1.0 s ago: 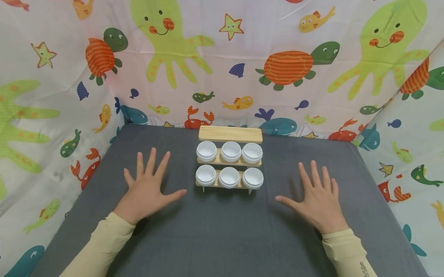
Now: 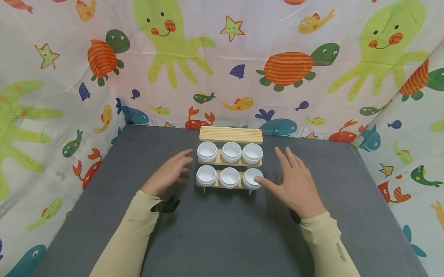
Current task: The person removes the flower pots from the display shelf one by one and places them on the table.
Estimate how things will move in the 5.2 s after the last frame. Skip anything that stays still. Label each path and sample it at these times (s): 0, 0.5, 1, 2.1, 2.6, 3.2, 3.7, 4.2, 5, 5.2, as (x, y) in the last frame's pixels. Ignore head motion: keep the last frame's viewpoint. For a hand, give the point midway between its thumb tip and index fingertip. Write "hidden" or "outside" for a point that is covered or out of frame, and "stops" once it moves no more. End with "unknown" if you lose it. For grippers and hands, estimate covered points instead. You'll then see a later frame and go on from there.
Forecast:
small white flower pot: (253, 153) (253, 153) (253, 153) (252, 153) (254, 153) (269, 153) (275, 155) (277, 158) (278, 162) (278, 163)
left hand: (195, 153) (200, 155) (203, 152) stops
right hand: (268, 162) (257, 151) (252, 151) (252, 153) (253, 153) (268, 151) (274, 152) (276, 157) (278, 161) (279, 161)

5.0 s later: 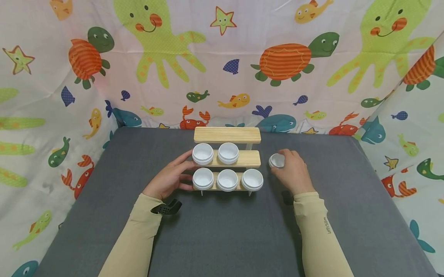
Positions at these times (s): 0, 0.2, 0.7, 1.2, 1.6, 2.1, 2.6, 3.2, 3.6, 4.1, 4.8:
small white flower pot: (228, 153) (228, 153) (228, 153) (228, 153) (228, 153) (228, 153) (228, 153) (227, 153) (227, 153) (231, 154) (254, 153)
right hand: (278, 160) (278, 160) (278, 160) (278, 160) (278, 160) (279, 154) (245, 147) (227, 152) (226, 151) (230, 152) (254, 151)

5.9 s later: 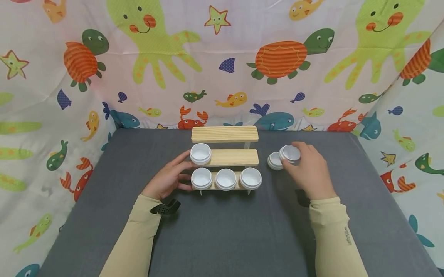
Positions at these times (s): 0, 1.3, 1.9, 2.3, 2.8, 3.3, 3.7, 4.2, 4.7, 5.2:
small white flower pot: (290, 155) (298, 158) (297, 160) stops
right hand: (289, 153) (298, 156) stops

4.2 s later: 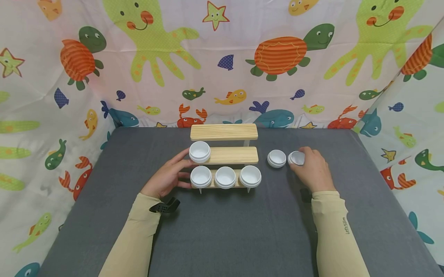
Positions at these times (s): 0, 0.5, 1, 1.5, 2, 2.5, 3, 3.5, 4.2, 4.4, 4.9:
small white flower pot: (200, 152) (200, 152) (200, 152) (200, 152) (200, 152) (198, 152) (196, 152) (201, 151) (229, 148) (241, 146) (271, 146)
right hand: (297, 158) (296, 158) (296, 156) (284, 144) (215, 145) (195, 152) (195, 151) (200, 151) (226, 146) (239, 144) (270, 143)

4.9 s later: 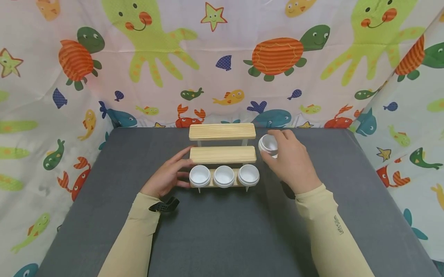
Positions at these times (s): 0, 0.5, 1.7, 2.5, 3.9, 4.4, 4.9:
small white flower pot: (268, 145) (293, 149) (318, 154) (318, 158) stops
right hand: (268, 142) (292, 146) (317, 150) (318, 155) (315, 157) (317, 156) (294, 147)

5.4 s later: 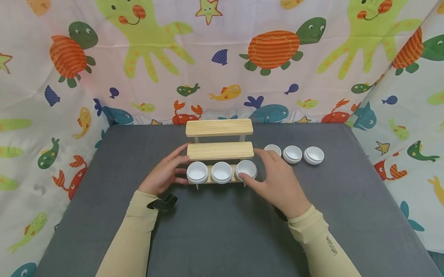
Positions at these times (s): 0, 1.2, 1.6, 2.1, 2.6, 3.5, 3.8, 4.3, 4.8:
small white flower pot: (246, 171) (247, 171) (250, 171) (262, 168) (268, 169) (272, 171) stops
right hand: (249, 162) (244, 168) (248, 167) (259, 164) (269, 166) (272, 169) stops

